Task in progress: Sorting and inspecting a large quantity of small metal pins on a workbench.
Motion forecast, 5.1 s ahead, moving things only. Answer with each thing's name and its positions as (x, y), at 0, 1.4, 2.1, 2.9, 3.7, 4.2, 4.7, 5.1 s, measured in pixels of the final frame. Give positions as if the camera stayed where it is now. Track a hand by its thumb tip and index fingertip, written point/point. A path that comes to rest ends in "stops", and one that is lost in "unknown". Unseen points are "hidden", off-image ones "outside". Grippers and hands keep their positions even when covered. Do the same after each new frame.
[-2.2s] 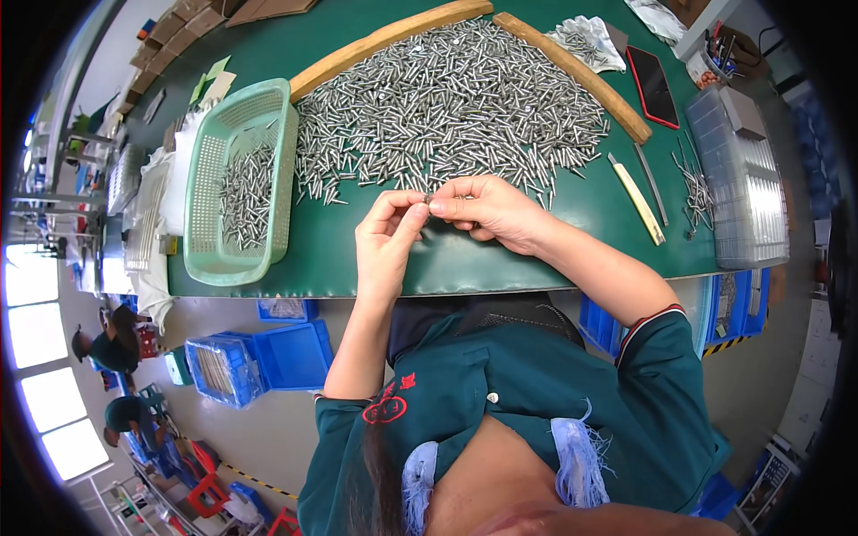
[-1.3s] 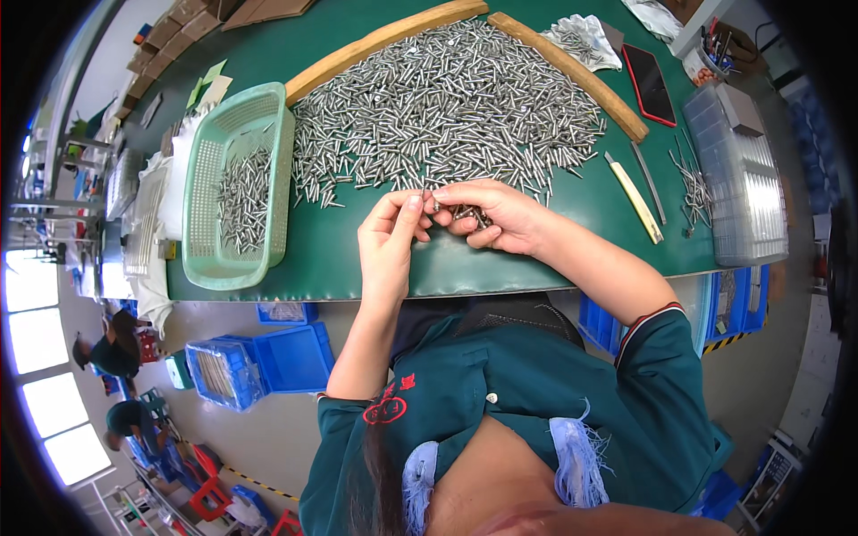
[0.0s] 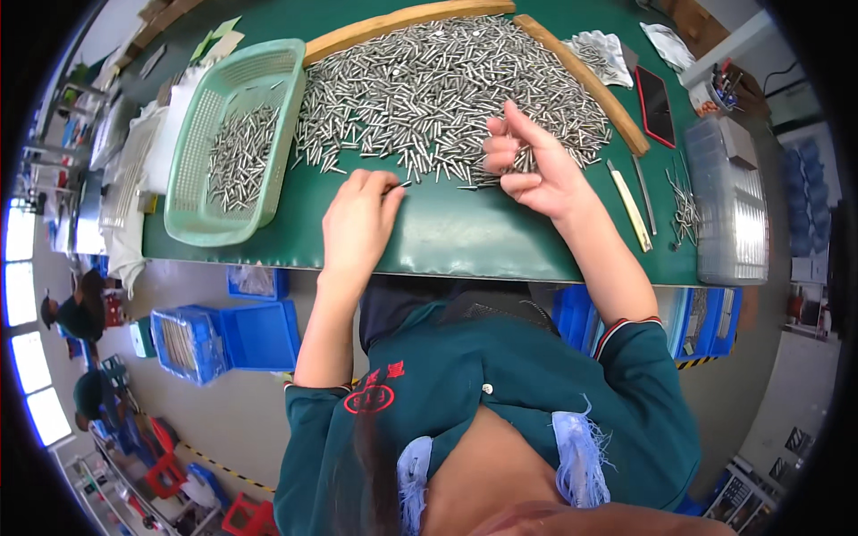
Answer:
first handful of small metal pins: (524, 161) hidden hidden (500, 186) (490, 181) (486, 187) (483, 193) (479, 198)
small metal pin: hidden hidden hidden hidden (410, 176) (439, 179) (439, 185) (451, 180)
left hand: (399, 195)/(391, 184) (424, 193)/(422, 184) (439, 201)/(436, 181) (424, 189)/(416, 181) (412, 182)/(407, 174) (433, 186)/(434, 174) (441, 194)/(439, 175) (448, 198)/(444, 165)
right hand: (511, 105)/(491, 124) (443, 181)/(437, 199) (445, 177)/(445, 211) (484, 132)/(488, 173) (475, 138)/(462, 165) (447, 176)/(450, 195) (445, 178)/(443, 203) (456, 161)/(446, 190)

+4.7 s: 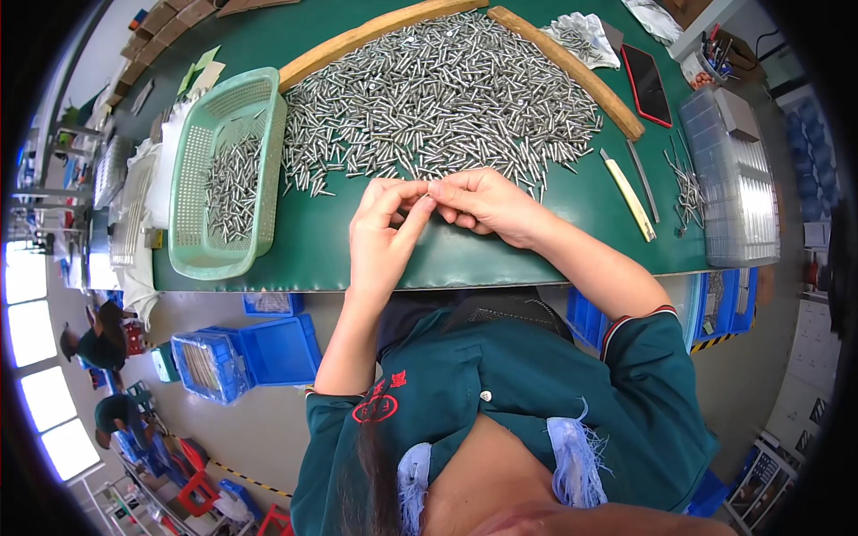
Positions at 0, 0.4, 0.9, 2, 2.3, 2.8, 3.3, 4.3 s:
first handful of small metal pins: (472, 197) (470, 202) (493, 178) (485, 182) (483, 183) (477, 190) (464, 216) hidden
small metal pin: hidden hidden hidden (375, 208) (375, 205) (377, 219) (422, 195) (422, 194)
left hand: (430, 202)/(426, 184) (437, 206)/(429, 174) (399, 190)/(389, 174) (397, 217)/(375, 195) (376, 215)/(365, 206) (370, 223)/(365, 216) (420, 204)/(417, 185) (420, 205)/(421, 189)
right hand: (432, 186)/(434, 211) (441, 167)/(435, 197) (473, 133)/(484, 163) (461, 141)/(463, 167) (460, 144)/(463, 170) (452, 150)/(457, 179) (429, 189)/(431, 215) (429, 193)/(431, 216)

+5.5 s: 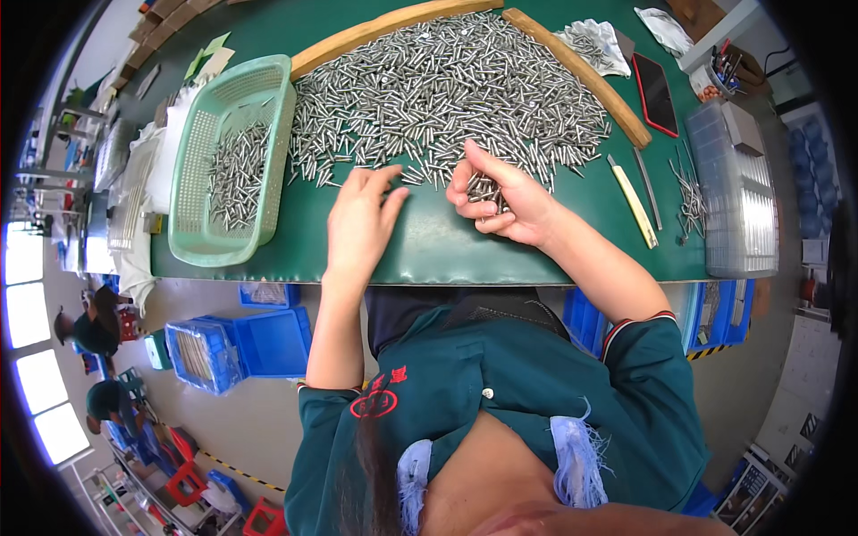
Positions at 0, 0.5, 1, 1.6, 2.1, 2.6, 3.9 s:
first handful of small metal pins: (484, 190) (330, 165) hidden hidden hidden hidden hidden
left hand: (401, 194)/(396, 171) (410, 182)/(403, 163) (403, 197)/(395, 189) (382, 171)/(379, 168) (381, 179)/(382, 172) (412, 178)/(413, 166) (392, 177)/(401, 163)
right hand: (470, 143)/(460, 182) (313, 116)/(290, 142) (362, 165)/(358, 151) (430, 183)/(437, 176) (434, 181)/(427, 170) (429, 175)/(428, 169) (453, 143)/(441, 155)

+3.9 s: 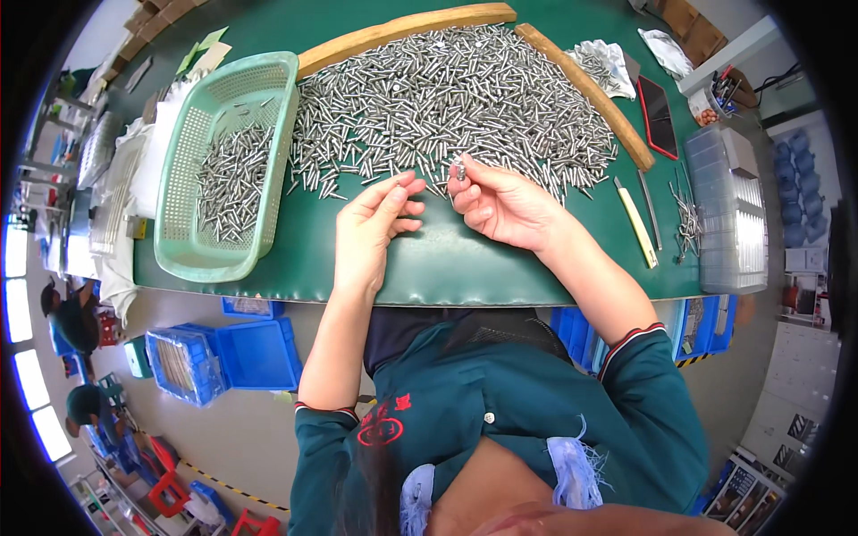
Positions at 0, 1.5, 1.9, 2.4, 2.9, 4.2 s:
second handful of small metal pins: (461, 172) (469, 193) hidden hidden hidden hidden
left hand: (402, 189)/(410, 174) (446, 203)/(412, 142) (455, 156)/(448, 133) (440, 161)/(434, 152) (447, 156)/(447, 144) (451, 205)/(456, 191)
right hand: (468, 157)/(455, 169) (470, 160)/(451, 181) (485, 147)/(488, 144) (471, 161)/(475, 153) (465, 159)/(471, 156) (481, 221)/(485, 204)

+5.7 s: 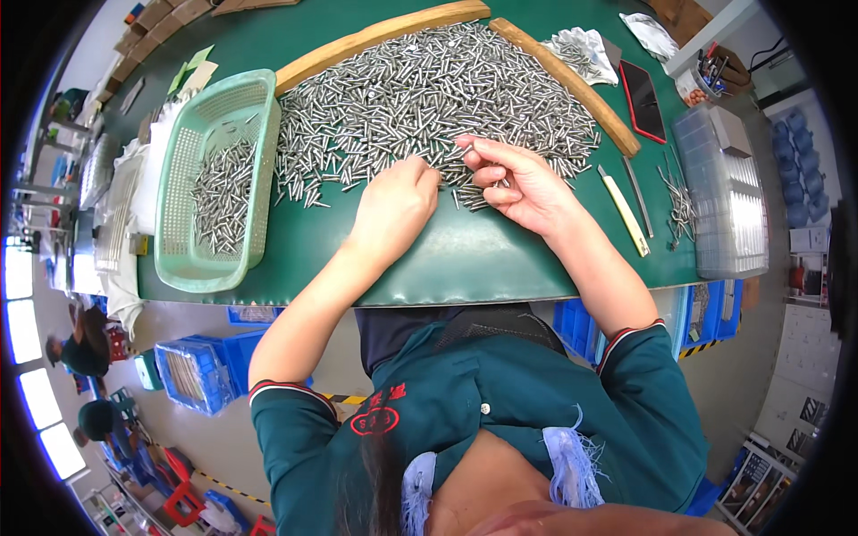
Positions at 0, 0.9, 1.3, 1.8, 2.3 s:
second handful of small metal pins: (503, 181) hidden hidden (484, 183) (473, 192)
small metal pin: hidden (447, 161) (450, 160) (472, 156) hidden
small metal pin: hidden hidden hidden (371, 164) (422, 158)
left hand: (428, 187)/(431, 180) (437, 165)/(439, 152) (443, 169)/(445, 151) (364, 124)/(385, 117) (425, 159)/(429, 113)
right hand: (481, 144)/(460, 142) (453, 170)/(446, 166) (460, 164)/(451, 172) (476, 144)/(469, 158) (461, 155)/(442, 170)

